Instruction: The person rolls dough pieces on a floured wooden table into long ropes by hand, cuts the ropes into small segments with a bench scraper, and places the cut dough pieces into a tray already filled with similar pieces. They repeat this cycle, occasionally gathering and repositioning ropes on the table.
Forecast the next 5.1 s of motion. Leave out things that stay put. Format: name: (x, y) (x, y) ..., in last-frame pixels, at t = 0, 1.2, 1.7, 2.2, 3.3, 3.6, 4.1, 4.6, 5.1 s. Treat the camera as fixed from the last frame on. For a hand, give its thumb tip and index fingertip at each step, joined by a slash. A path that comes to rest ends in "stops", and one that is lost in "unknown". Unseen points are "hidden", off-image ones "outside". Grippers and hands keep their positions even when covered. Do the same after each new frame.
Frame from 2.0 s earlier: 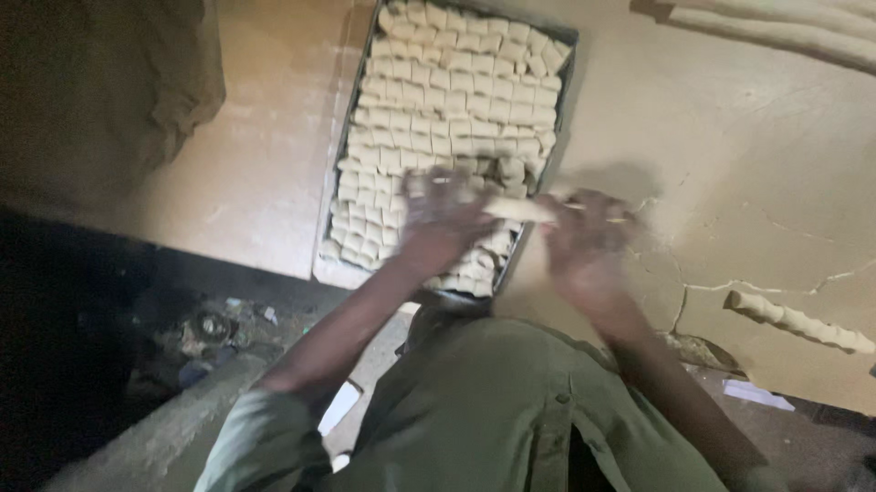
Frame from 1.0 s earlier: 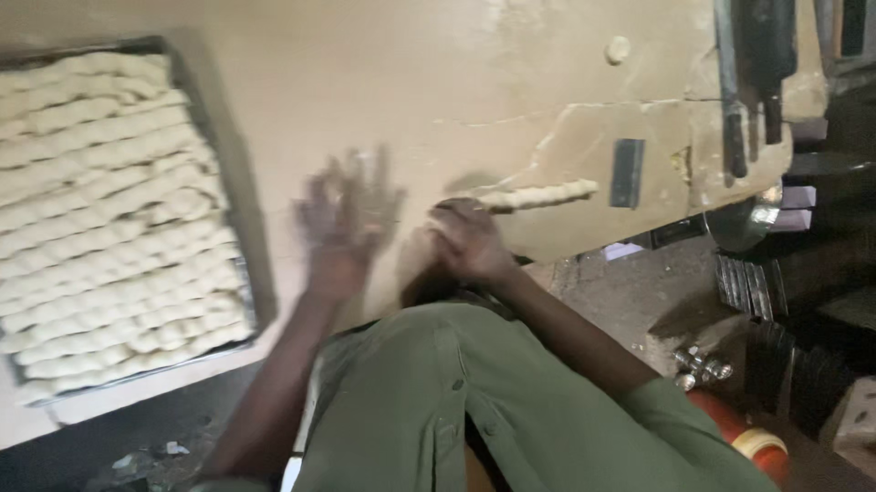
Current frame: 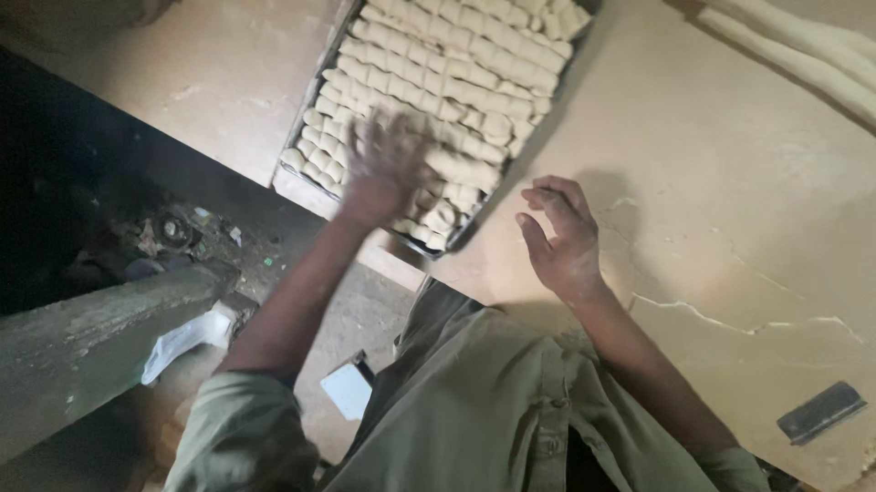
dough rope: (801, 68) (801, 68) (801, 68) (801, 68) (692, 252) (648, 323) (660, 241) (648, 312) (670, 310)
right hand: (525, 218)/(531, 199) (614, 234)/(649, 209) (722, 174)/(782, 150) (833, 374)/outside (743, 300)/(789, 279) (675, 380)/(710, 359) (794, 260)/(825, 233) (644, 327)/(675, 301) (650, 326)/(675, 296)

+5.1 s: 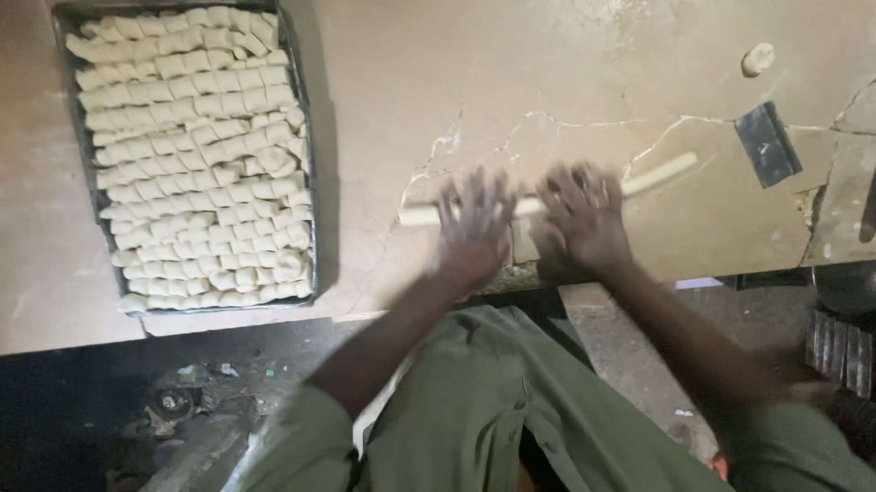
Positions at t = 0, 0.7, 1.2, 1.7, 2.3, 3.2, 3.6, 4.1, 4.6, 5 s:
metal bench scraper: (768, 145) (768, 145) (768, 145) (768, 145) (768, 145) (734, 138) (429, 233) (445, 211) (477, 211) (522, 213)
dough rope: (547, 204) (553, 191) (536, 182) (532, 229) (552, 142) (551, 203) (534, 215) (539, 216) (554, 215) (551, 214)
left hand: (513, 233)/(515, 184) (462, 195)/(469, 150) (425, 177)/(405, 134) (439, 261)/(404, 229) (505, 115)/(464, 68) (453, 221)/(451, 199) (399, 233)/(394, 208) (418, 231)/(420, 202) (454, 231)/(456, 196) (482, 234)/(485, 194)
right hand: (542, 228)/(541, 189) (582, 177)/(605, 137) (636, 158)/(665, 112) (612, 260)/(622, 210) (658, 94)/(703, 42) (720, 144)/(713, 140) (447, 259)/(445, 219) (460, 239)/(469, 190) (493, 231)/(511, 186) (524, 234)/(546, 182)

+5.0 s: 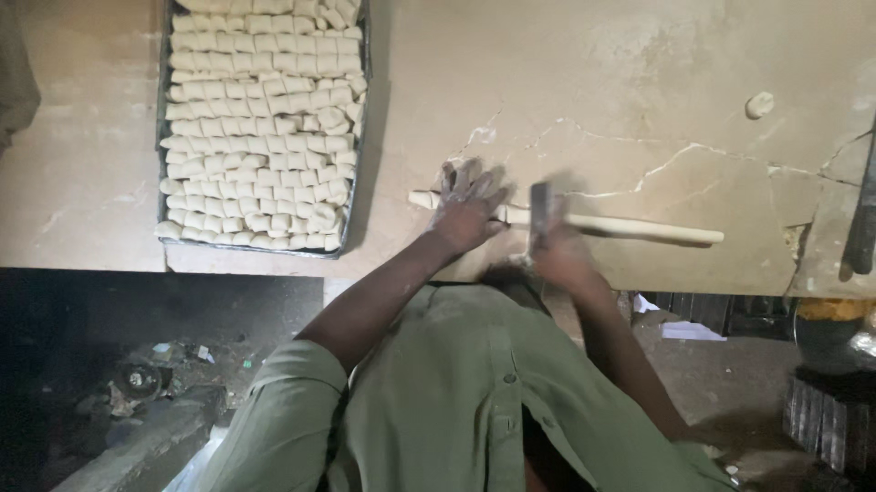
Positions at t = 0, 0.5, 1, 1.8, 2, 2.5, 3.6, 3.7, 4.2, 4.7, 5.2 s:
metal bench scraper: (541, 213) (573, 221) (609, 226) (652, 236) (677, 238) (705, 247) (741, 232) stops
dough rope: (567, 220) (561, 222) (557, 223) (549, 222) (547, 222) (543, 223) (552, 221) (552, 223) (374, 186) (283, 186) hidden
left hand: (501, 230)/(508, 194) (535, 237)/(535, 205) (567, 243)/(571, 209) (621, 246)/(622, 217) (637, 248)/(635, 221) (659, 253)/(659, 227) (469, 218)/(464, 180) (479, 224)/(478, 188) (361, 209)/(356, 169) (288, 196)/(254, 152) (459, 207)/(446, 163)
right hand: (538, 236)/(564, 192) (568, 241)/(595, 199) (602, 245)/(620, 216) (642, 255)/(662, 217) (664, 253)/(687, 228) (686, 262)/(706, 236) (549, 239)/(557, 204) (520, 240)/(527, 202) (405, 206)/(404, 180) (383, 241)/(385, 195) (566, 263)/(569, 249)

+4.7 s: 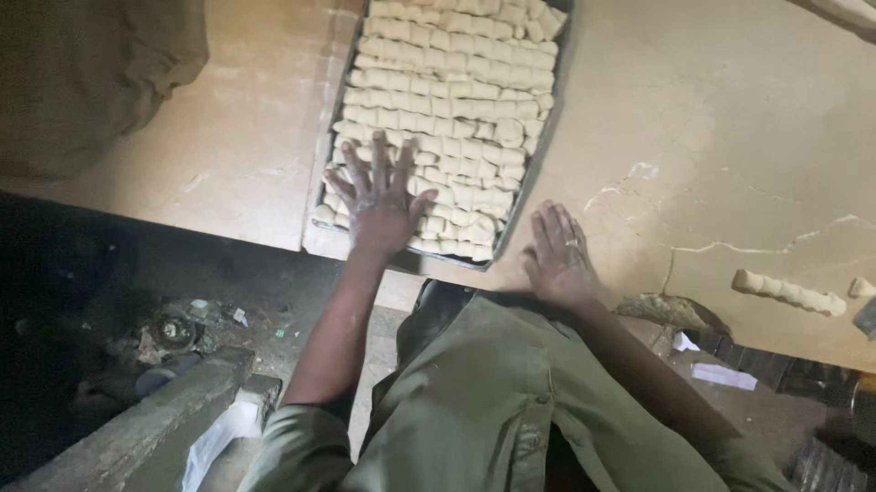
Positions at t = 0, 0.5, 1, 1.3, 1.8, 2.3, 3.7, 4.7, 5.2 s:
metal bench scraper: (868, 317) (868, 317) (868, 317) (868, 317) (868, 317) (873, 307) (837, 312) (800, 281) outside
short segmented dough strip: (790, 292) (790, 292) (723, 275) (564, 240) (449, 226) hidden hidden hidden hidden
small dough end piece: (861, 288) (861, 288) (861, 288) (861, 288) (861, 288) (861, 288) (858, 262) (837, 269) (858, 271)
left hand: (434, 197)/(410, 147) (601, 237)/(605, 193) (702, 288)/(717, 256) (542, 255)/(541, 222) (462, 216)/(444, 171) (642, 217)/(652, 181) (832, 283)/(845, 270) (823, 276)/(820, 267) outside
right hand: (519, 258)/(534, 213) (690, 308)/(692, 294) (734, 291)/(740, 271) (584, 250)/(585, 228) (593, 243)/(595, 229) (831, 319)/outside (816, 321)/(840, 311) (777, 300)/(807, 279) outside

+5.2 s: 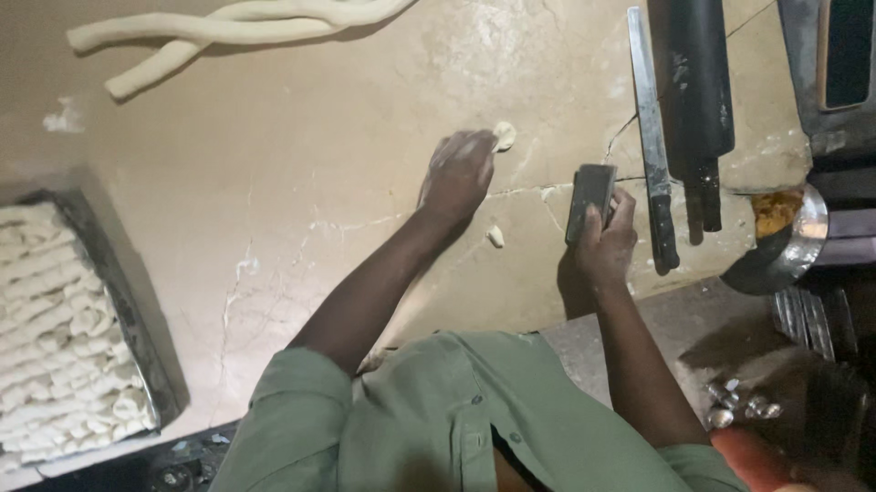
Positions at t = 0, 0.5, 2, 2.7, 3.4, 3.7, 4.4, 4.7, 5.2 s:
metal bench scraper: (590, 202) (548, 192) (563, 165) stops
dough rope: (253, 31) (253, 31) (253, 31) (253, 31) (269, 66) (263, 61) (337, 214) (363, 245) (407, 295)
dough rope: (281, 27) (281, 27) (253, 15) (280, 60) (261, 16) outside (89, 111) (89, 111) hidden
left hand: (486, 162)/(490, 144) (501, 173)/(511, 132) (47, 248)/(28, 227) (294, 212)/(261, 174) outside outside (337, 292)/(320, 255) (375, 254)/(361, 215) (418, 342)/(406, 301)
right hand: (592, 210)/(612, 187) (567, 208)/(586, 189) (183, 2)/outside (390, 236)/(407, 194) (556, 139)/(572, 125) (544, 114)/(561, 104) (391, 249)/(405, 227) (396, 292)/(378, 280) (419, 321)/(412, 293)

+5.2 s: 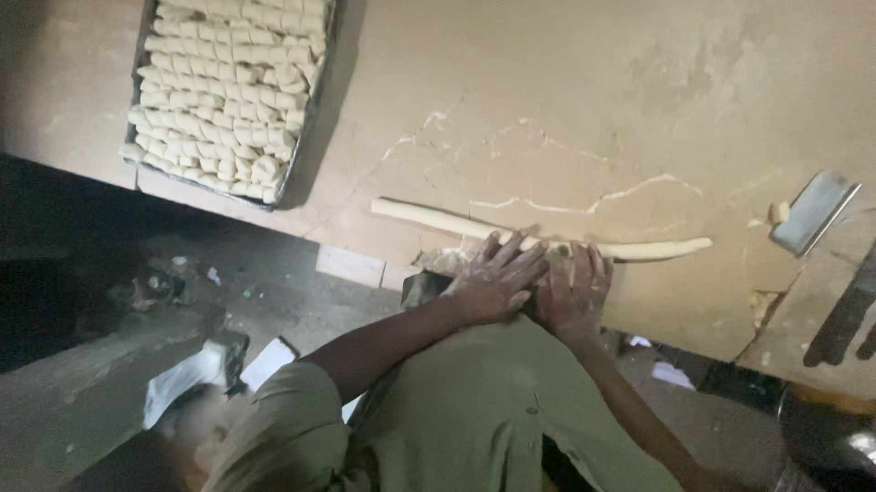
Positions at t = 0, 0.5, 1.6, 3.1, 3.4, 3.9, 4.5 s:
dough rope: (541, 246) (558, 161) (537, 266) (528, 239) (521, 253) (566, 209) (560, 187)
left hand: (528, 291)/(544, 249) (524, 126)/(532, 79) (426, 264)/(438, 225) (398, 212)/(378, 173) (503, 281)/(515, 241) (502, 190)/(506, 144) (476, 116)/(465, 74)
right hand: (540, 274)/(554, 245) (599, 120)/(631, 88) (560, 292)/(583, 266) (660, 283)/(699, 256) (543, 285)/(565, 252) (638, 208)/(674, 181) (705, 173)/(757, 140)

